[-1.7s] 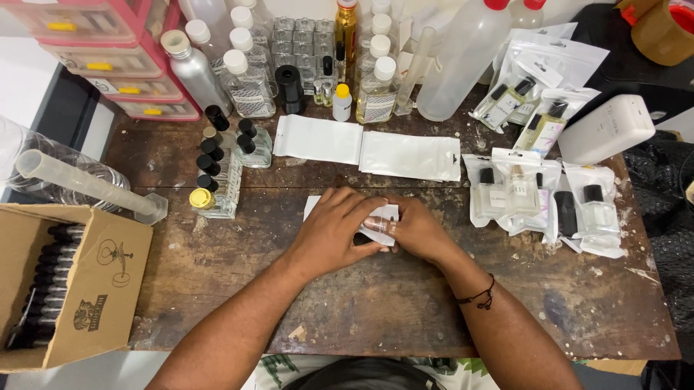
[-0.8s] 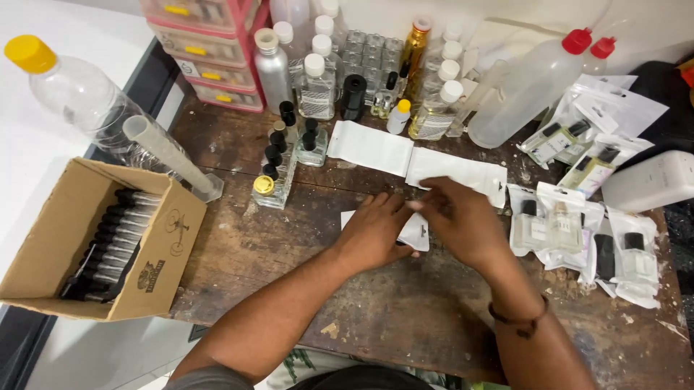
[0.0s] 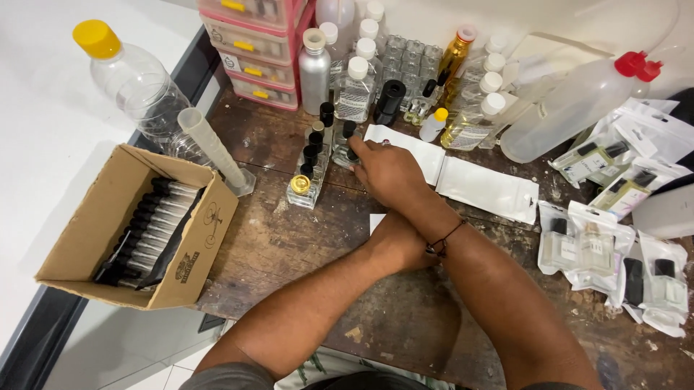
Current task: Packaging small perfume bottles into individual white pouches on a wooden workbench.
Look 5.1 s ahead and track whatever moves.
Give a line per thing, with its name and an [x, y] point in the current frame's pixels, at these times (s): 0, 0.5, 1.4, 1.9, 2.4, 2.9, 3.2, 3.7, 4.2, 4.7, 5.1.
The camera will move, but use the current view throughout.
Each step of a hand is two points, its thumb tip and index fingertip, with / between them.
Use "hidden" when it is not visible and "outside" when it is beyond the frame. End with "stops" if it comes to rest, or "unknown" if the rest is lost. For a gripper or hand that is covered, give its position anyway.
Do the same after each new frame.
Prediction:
white zip pouch with clear front: [380, 224] [427, 228] [445, 240] stops
square glass perfume bottle: [346, 157] [510, 194] [448, 240] [443, 243] [492, 229] [495, 238] [495, 239] [495, 232] [468, 223] [428, 218] [425, 216]
black perfume bottle cap: [463, 179] [541, 204] [453, 223] [419, 187] [414, 203] [432, 202] stops
left hand: [444, 252]/[424, 239] [450, 252]/[453, 206] [466, 239]/[459, 214] [424, 182]/[424, 172] [420, 209]/[424, 194] [374, 160]/[422, 157] [370, 158]/[420, 156] [387, 160]/[395, 201] [466, 229]/[474, 201] [432, 202]/[446, 202] [429, 199]/[445, 203]
right hand: [358, 169]/[357, 151] [522, 205]/[538, 193] [453, 249]/[468, 209] [433, 256]/[440, 228] [491, 222]/[487, 205] [517, 217]/[493, 228] [520, 218]/[495, 225] [516, 220]/[493, 207] [463, 233]/[487, 214] [555, 243]/[571, 201] [628, 254]/[622, 204]

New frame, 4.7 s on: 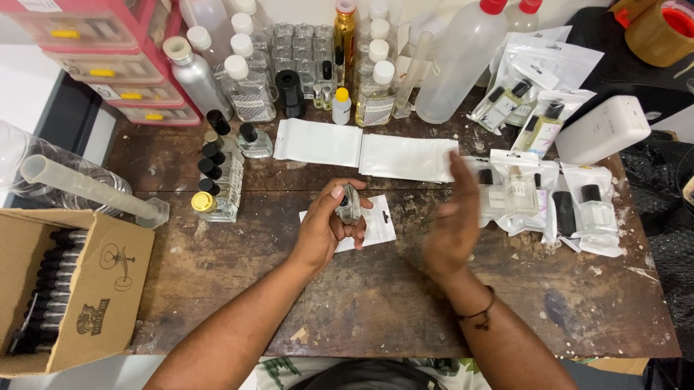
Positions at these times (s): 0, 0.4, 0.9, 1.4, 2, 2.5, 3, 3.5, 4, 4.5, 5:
white zip pouch with clear front: [349, 226] [349, 226] [349, 226] [349, 226] [349, 226] [349, 226] [349, 226] [349, 226] [351, 226] [357, 213] [353, 211]
square glass perfume bottle: [348, 206] [343, 204] [333, 197] [358, 205] [405, 193] [406, 197] [382, 220] [382, 224] [442, 186] [417, 187] [397, 203]
black perfume bottle cap: [342, 189] [342, 189] [342, 189] [342, 189] [342, 189] [339, 191] [367, 203] [372, 208] [451, 163] [447, 180] [425, 189]
left hand: [339, 190]/[360, 186] [334, 189]/[356, 188] [319, 181]/[346, 178] [339, 191]/[364, 179] [379, 239]/[389, 185] [346, 192]/[345, 179] [365, 202]/[361, 188] [369, 209]/[365, 199] [393, 254]/[376, 194] [387, 234]/[371, 187] [387, 228]/[371, 186]
right hand: [448, 205]/[458, 158] [516, 199]/[507, 150] [527, 209]/[522, 154] [369, 235]/[385, 192] [391, 203]/[407, 166] [409, 202]/[411, 159] [375, 229]/[370, 176] [370, 228]/[364, 189] [438, 178]/[441, 160] [424, 179]/[441, 173] [402, 194]/[417, 189]

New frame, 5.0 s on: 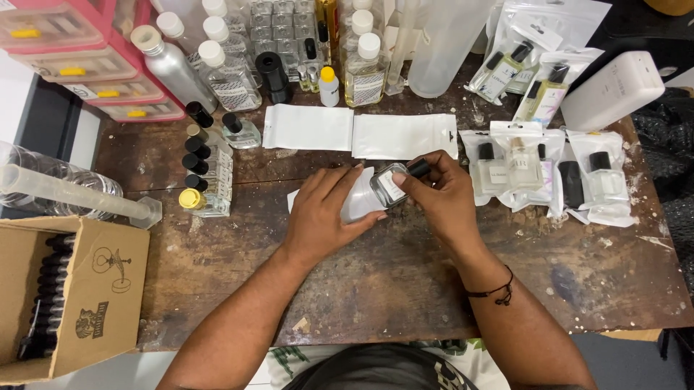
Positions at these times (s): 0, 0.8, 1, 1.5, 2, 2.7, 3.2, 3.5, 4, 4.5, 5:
white zip pouch with clear front: [343, 197] [344, 205] [343, 206] [343, 201] [337, 195] [338, 197] [341, 201] [348, 221] [362, 229] [358, 226] [371, 219]
square glass perfume bottle: [391, 185] [388, 188] [388, 187] [394, 172] [381, 182] [373, 188] [360, 198] [365, 200] [376, 201] [356, 244] [364, 237]
black perfume bottle cap: [419, 169] [414, 168] [414, 168] [425, 165] [413, 174] [404, 180] [386, 190] [386, 184] [385, 176] [380, 196] [375, 215]
left hand: [381, 212]/[361, 170] [378, 221]/[364, 174] [376, 221]/[366, 173] [372, 213]/[360, 167] [371, 207]/[355, 162] [370, 210]/[358, 164] [371, 216]/[361, 172] [372, 220]/[356, 167] [387, 218]/[387, 221] [383, 216]/[385, 218] [383, 232]/[387, 209]
right hand: [395, 176]/[411, 169] [402, 170]/[399, 175] [404, 170]/[404, 177] [418, 164]/[416, 165] [402, 178]/[405, 171] [394, 190]/[394, 176] [377, 201]/[380, 182] [383, 193]/[379, 172] [392, 179]/[386, 163] [367, 222]/[369, 210] [384, 212]/[388, 200]

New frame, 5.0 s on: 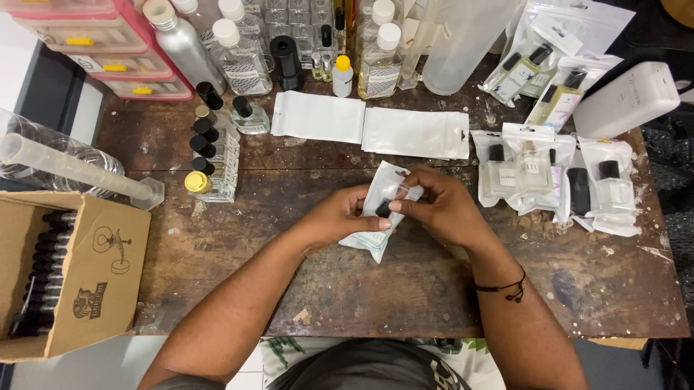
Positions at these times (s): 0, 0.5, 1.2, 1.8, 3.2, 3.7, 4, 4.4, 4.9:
white zip pouch with clear front: [381, 212] [385, 196] [375, 203] [376, 204] [597, 160] [557, 161] [559, 165] stops
square glass perfume bottle: [371, 231] [377, 216] [374, 219] [375, 217] [591, 178] [554, 180] stops
black perfume bottle cap: [384, 209] [381, 195] [376, 199] [377, 195] [595, 150] [554, 154] [559, 156] stops
pouched perfume bottle with beige cap: [531, 160] [531, 160] [531, 160] [531, 160] [531, 160] [531, 160] [531, 160] [510, 147] [506, 149]
left hand: [391, 226]/[395, 204] [388, 207]/[384, 184] [369, 181]/[366, 170] [370, 187]/[368, 177] [361, 176]/[363, 176] [363, 177]/[365, 178] [360, 178]/[364, 179] [362, 180]/[365, 181] [368, 186]/[370, 184]
right hand: [393, 206]/[398, 195] [394, 188]/[394, 173] [393, 184]/[394, 175] [398, 179]/[397, 172] [595, 178]/[633, 160] [562, 177]/[584, 167] [559, 173]/[586, 160] [467, 180]/[483, 154] [504, 169]/[521, 143]

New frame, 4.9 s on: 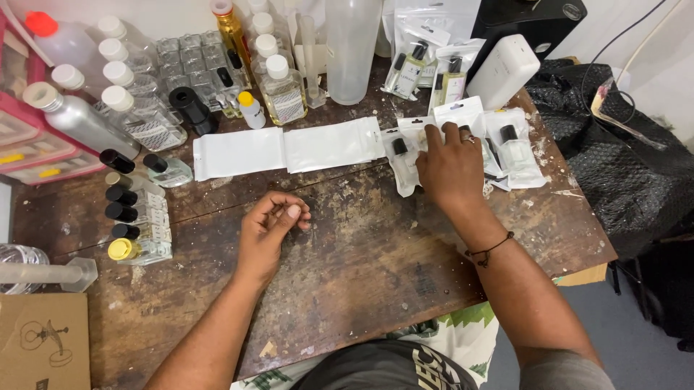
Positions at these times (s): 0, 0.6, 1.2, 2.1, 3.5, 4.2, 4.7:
white zip pouch with clear front: [334, 144] [334, 144] [334, 144] [327, 146] [293, 206] [284, 227] [283, 214]
left hand: [296, 206]/[299, 203] [299, 209]/[304, 206] [301, 211]/[305, 206] [299, 207]/[300, 201] [270, 194]/[238, 170] [280, 201]/[278, 188] [299, 234]/[280, 184]
right hand: [424, 156]/[429, 130] [409, 160]/[411, 139] [411, 162]/[432, 134] [352, 169]/[342, 151] [315, 206]/[326, 211] [329, 187]/[317, 183] [317, 203]/[318, 204]

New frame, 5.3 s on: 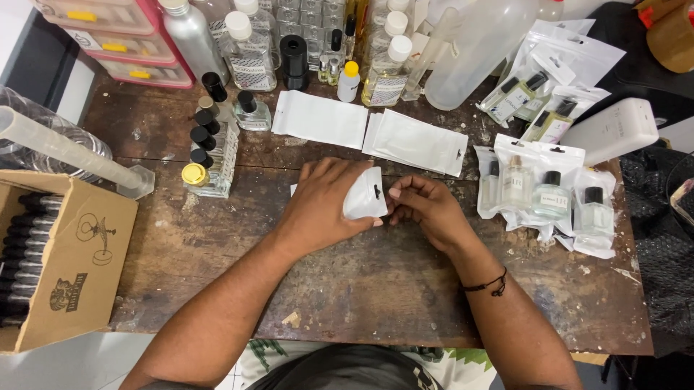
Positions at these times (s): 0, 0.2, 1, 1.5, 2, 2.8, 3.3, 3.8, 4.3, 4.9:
white zip pouch with clear front: [349, 195] [356, 202] [357, 207] [361, 209] [350, 202] [348, 200] [349, 200] [349, 199] [345, 191] [342, 191]
left hand: [371, 224]/[371, 165] [374, 232]/[384, 177] [375, 239]/[383, 192] [377, 242]/[390, 195] [369, 227]/[373, 189] [368, 215]/[369, 194] [368, 214]/[367, 195] [369, 214]/[369, 194] [366, 219]/[367, 166] [364, 213]/[364, 168]
right hand: [391, 190]/[390, 194] [382, 199]/[382, 192] [381, 203]/[378, 208] [372, 229]/[378, 218] [393, 202]/[391, 195] [377, 220]/[377, 182] [378, 218]/[378, 185] [378, 215]/[378, 183] [379, 217]/[387, 163] [377, 221]/[385, 164]

